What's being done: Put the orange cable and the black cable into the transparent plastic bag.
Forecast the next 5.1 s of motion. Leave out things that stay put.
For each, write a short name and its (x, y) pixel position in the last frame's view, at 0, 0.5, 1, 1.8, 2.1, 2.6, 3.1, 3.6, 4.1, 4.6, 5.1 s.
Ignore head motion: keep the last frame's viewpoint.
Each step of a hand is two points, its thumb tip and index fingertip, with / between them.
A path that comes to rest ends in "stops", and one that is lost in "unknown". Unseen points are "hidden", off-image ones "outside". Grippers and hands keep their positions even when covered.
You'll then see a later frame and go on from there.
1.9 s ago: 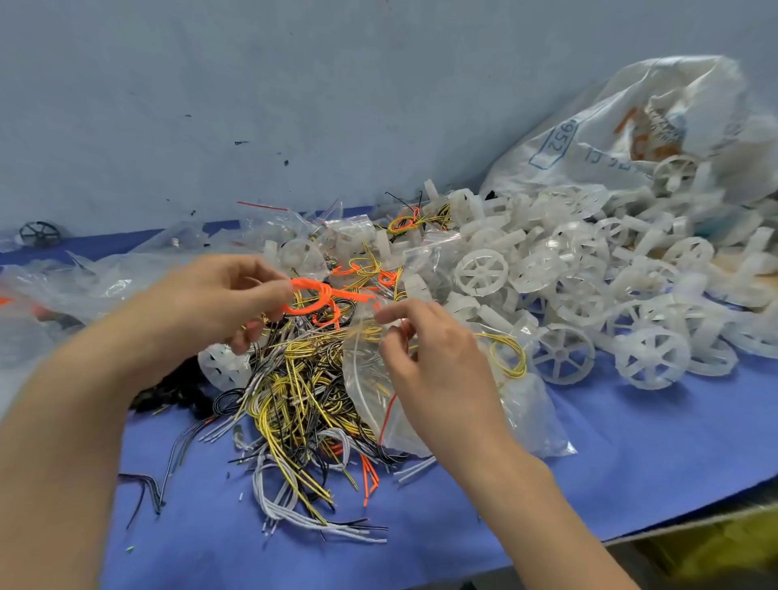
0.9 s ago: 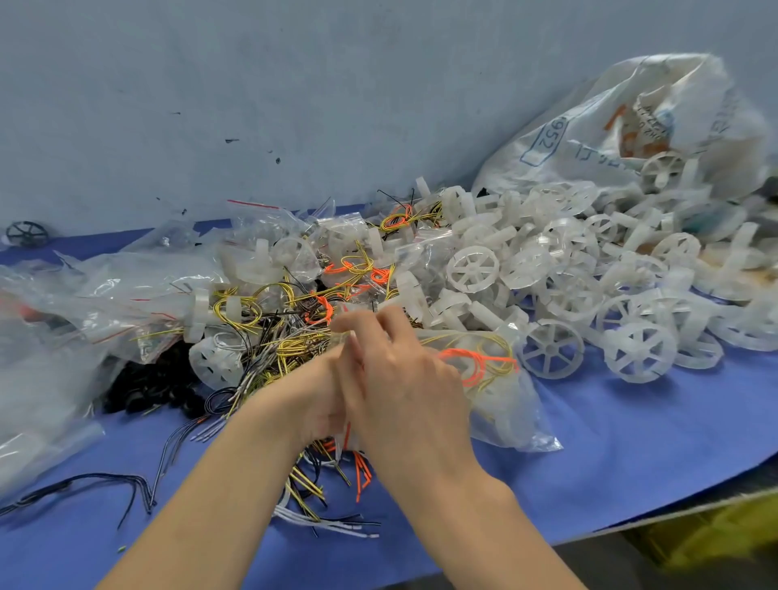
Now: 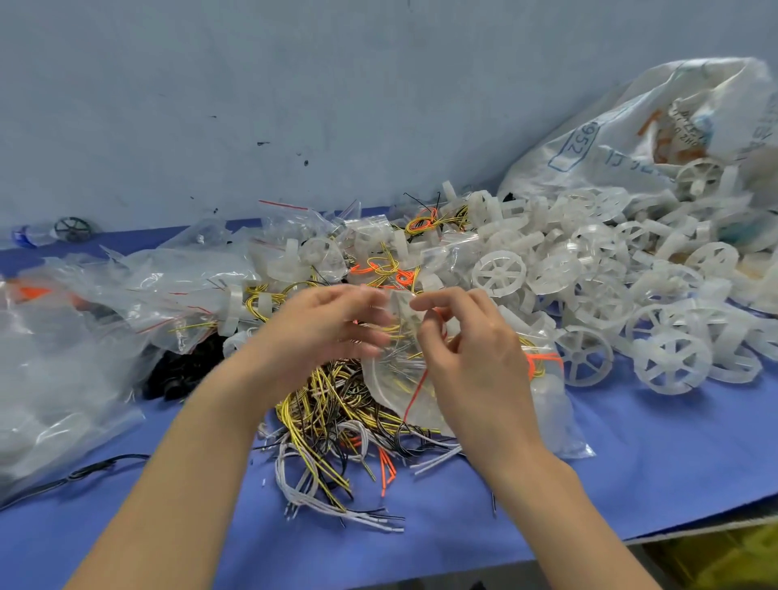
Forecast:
orange cable: (535, 362) (523, 367) (523, 366) (548, 357) (542, 357) (541, 359) (543, 356) (538, 356) (539, 357) (551, 357) (546, 358)
clear zip bag with parts: (480, 383) (470, 382) (472, 386) (477, 370) (475, 371) (474, 372) (475, 372) (472, 371) (476, 372) (479, 375) (511, 336)
black cable: hidden hidden hidden hidden hidden hidden (334, 293) (275, 176) (257, 226) (336, 365) (321, 352)
left hand: (372, 293)/(388, 305) (208, 318)/(224, 319) (332, 301)/(336, 300) (346, 288)/(351, 288) (316, 265)/(320, 252) (309, 305)/(342, 307) (330, 294)/(333, 294) (259, 165)/(270, 177) (231, 207)/(261, 222) (328, 342)/(345, 353) (308, 319)/(332, 334)
right hand: (426, 316)/(412, 308) (405, 322)/(392, 317) (409, 322)/(394, 320) (439, 311)/(424, 307) (435, 310)/(418, 305) (437, 309)/(419, 303) (436, 309)/(420, 306) (432, 309)/(414, 305) (432, 310)/(414, 307) (454, 299)/(436, 295) (547, 261)/(528, 248)

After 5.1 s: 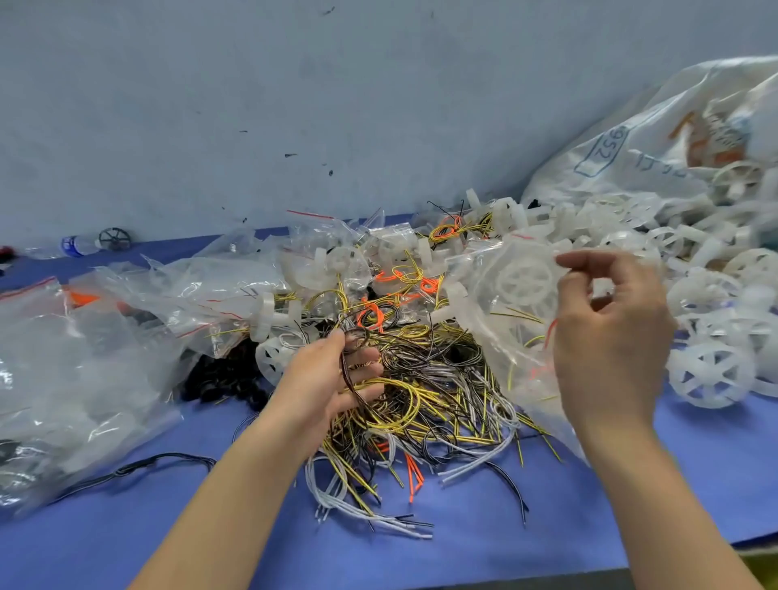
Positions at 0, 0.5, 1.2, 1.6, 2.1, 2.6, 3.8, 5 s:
orange cable: (578, 369) (571, 370) (573, 372) (579, 369) (565, 364) (566, 364) (564, 366) (557, 373)
clear zip bag with parts: (541, 347) (502, 384) (536, 397) (539, 397) (510, 383) (508, 391) (508, 396) (536, 398)
black cable: (350, 359) (399, 342) (497, 356) (557, 365) (543, 361) (540, 356) (537, 363) (538, 374)
left hand: (338, 327)/(361, 341) (384, 322)/(401, 337) unknown
right hand: (578, 272)/(559, 258) (456, 324)/(439, 316) (431, 339)/(412, 331) (442, 333)/(426, 325) (444, 328)/(425, 328) (440, 332)/(419, 335) (434, 336)/(415, 338) (427, 336)/(412, 325)

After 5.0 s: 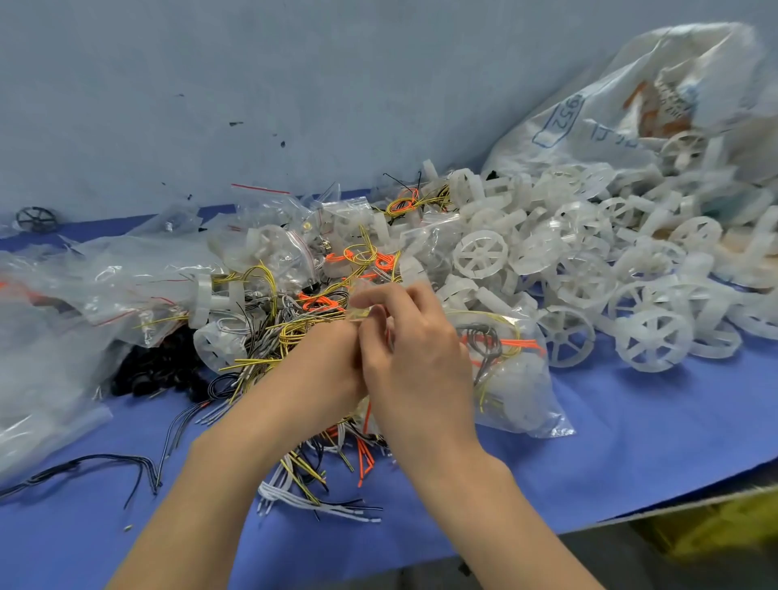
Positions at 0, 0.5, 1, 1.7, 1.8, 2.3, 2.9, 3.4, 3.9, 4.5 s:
orange cable: (501, 344) (517, 344) (500, 338) (500, 333) (508, 329) (514, 327) (516, 333) (518, 331) (514, 330) (524, 331)
clear zip bag with parts: (480, 371) (490, 368) (484, 364) (461, 360) (458, 359) (463, 364) (455, 371) (457, 354) (458, 357) (466, 346)
black cable: (483, 346) (500, 334) (493, 323) hidden hidden hidden hidden hidden hidden hidden
small clear zip pouch: hidden hidden hidden hidden hidden (310, 220) (293, 186) (308, 262) (330, 274) (389, 306)
right hand: (367, 312)/(351, 300) (362, 323)/(337, 312) (373, 316)/(350, 309) (380, 304)/(363, 318) (388, 299)/(368, 313) (401, 298)/(379, 306) (401, 304)/(385, 313) (412, 301)/(394, 291) (413, 289)/(395, 277) (422, 275)/(401, 261)

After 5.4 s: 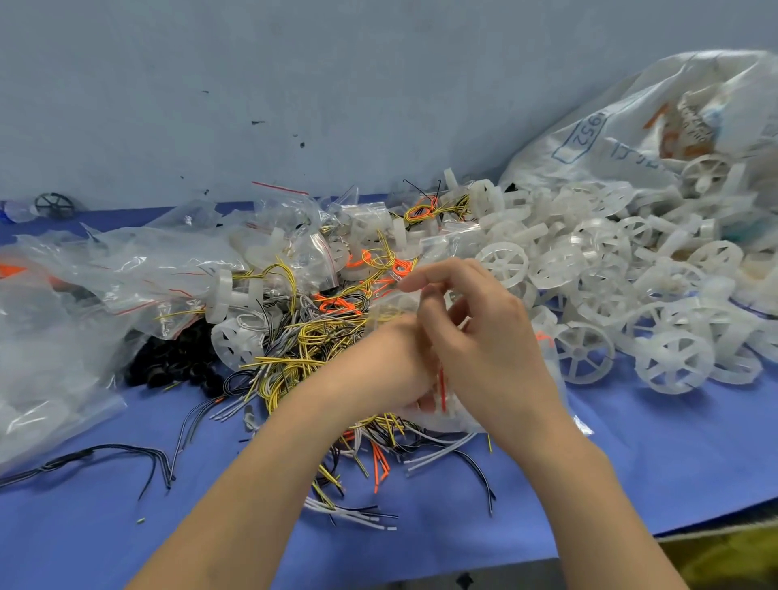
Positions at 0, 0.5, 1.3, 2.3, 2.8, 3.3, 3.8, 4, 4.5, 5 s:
orange cable: (542, 338) (538, 339) (532, 341) (393, 311) (367, 372) (377, 365) (399, 388) (411, 388) stops
clear zip bag with parts: (480, 371) (464, 368) (483, 367) (372, 274) (342, 339) (343, 326) (398, 358) (410, 359) (423, 356) (425, 354)
black cable: hidden hidden (500, 338) (392, 346) (310, 353) (310, 345) hidden hidden hidden hidden
small black plastic part: hidden hidden hidden (365, 373) (319, 454) (323, 445) (377, 462) (405, 469) (422, 465) (418, 467)
small clear zip pouch: hidden hidden hidden (388, 310) (357, 351) (364, 341) (391, 373) (400, 370) (405, 371) (413, 370)
left hand: (437, 354)/(451, 366) (328, 326)/(407, 333) (403, 313)/(402, 303) (303, 206)/(279, 214) (271, 234)/(265, 247) (241, 190)/(262, 223) (465, 215)/(445, 226) (475, 216)/(441, 223) (477, 221)/(441, 238) (443, 238)/(411, 250)
right hand: (425, 294)/(401, 290) (448, 286)/(426, 281) (424, 389)/(446, 349) (483, 188)/(478, 222) (472, 223)/(464, 260) (480, 210)/(472, 231) (471, 219)/(453, 239) (496, 210)/(470, 231) (489, 211)/(466, 221) (489, 214)/(478, 225)

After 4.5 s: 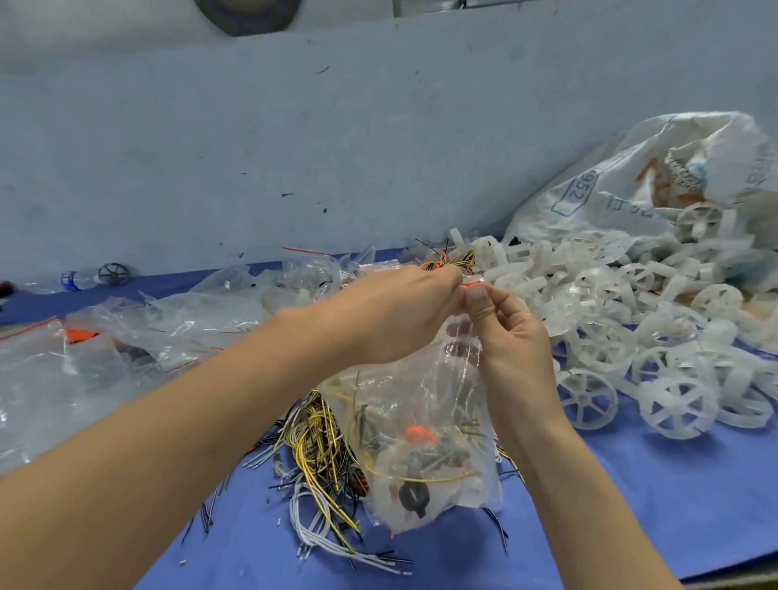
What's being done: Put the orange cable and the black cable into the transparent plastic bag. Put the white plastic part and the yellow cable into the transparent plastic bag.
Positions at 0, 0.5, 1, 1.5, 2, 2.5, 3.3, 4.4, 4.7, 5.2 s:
orange cable: (419, 434) (420, 434) (423, 434) (259, 362) hidden hidden hidden hidden hidden hidden
clear zip bag with parts: (416, 408) (421, 406) (421, 405) (264, 327) (40, 409) (70, 441) (123, 410) stops
black cable: hidden hidden (369, 418) (192, 351) hidden hidden hidden hidden hidden hidden
small black plastic part: (415, 496) (412, 498) (401, 502) outside outside outside hidden outside hidden hidden
small clear zip pouch: (411, 420) (418, 418) (418, 415) (254, 344) hidden hidden hidden hidden hidden hidden
empty clear zip bag: hidden hidden hidden hidden hidden (209, 318) (241, 301) (321, 196) (403, 278) (468, 338)
left hand: (466, 290)/(438, 304) (437, 306)/(412, 315) (330, 336)/(314, 352) (128, 221)/(114, 263) outside outside (172, 285)/(177, 281) (209, 195)/(219, 198) (297, 323)/(309, 322) (380, 313)/(401, 315)
right hand: (472, 284)/(457, 290) (475, 284)/(468, 291) (489, 282)/(481, 287) (350, 198)/(347, 213) (75, 287)/(73, 297) (106, 339)/(107, 337) (234, 263)/(216, 257) (400, 260)/(388, 271) (467, 256)/(457, 240) (423, 369)/(406, 338)

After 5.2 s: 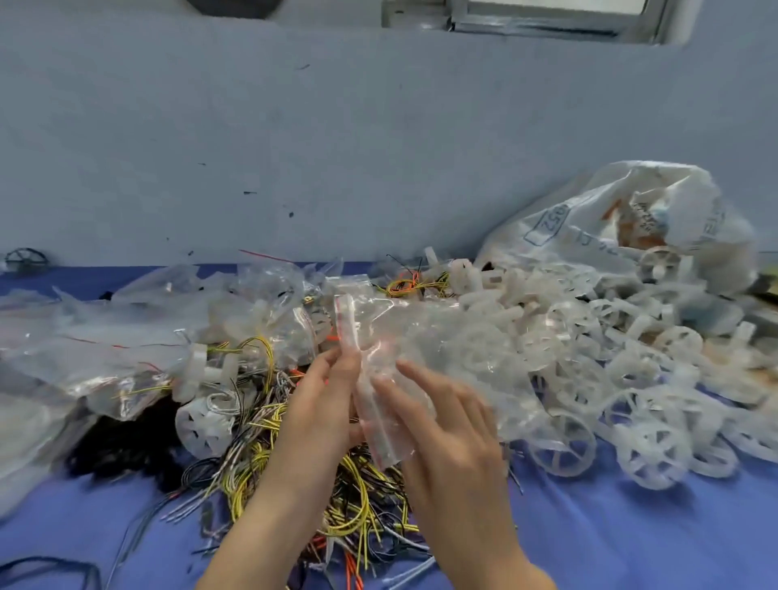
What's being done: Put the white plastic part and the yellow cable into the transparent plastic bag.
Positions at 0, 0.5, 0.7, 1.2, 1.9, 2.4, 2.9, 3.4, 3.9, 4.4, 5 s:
empty clear zip bag: (444, 371) (444, 398) (448, 411) (552, 455) (491, 444) (479, 435) (513, 452) (501, 450) (495, 461) (492, 455) (467, 454)
left hand: (353, 342)/(376, 344) (373, 401)/(380, 412) (378, 401)/(386, 413) (417, 429)/(425, 428) (384, 389)/(369, 371) (392, 445)/(423, 428) (445, 499)/(445, 507) (425, 472)/(418, 500) (292, 358)/(314, 370) (293, 348)/(303, 344) (225, 397)/(220, 370)
right hand: (399, 413)/(381, 375) (355, 470)/(374, 385) (380, 422)/(369, 412) (408, 401)/(388, 376) (408, 417)/(414, 421) (448, 402)/(435, 399) (436, 388)/(425, 376) (457, 387)/(435, 380) (442, 407)/(427, 410) (459, 401)/(443, 402) (404, 398)/(386, 393)

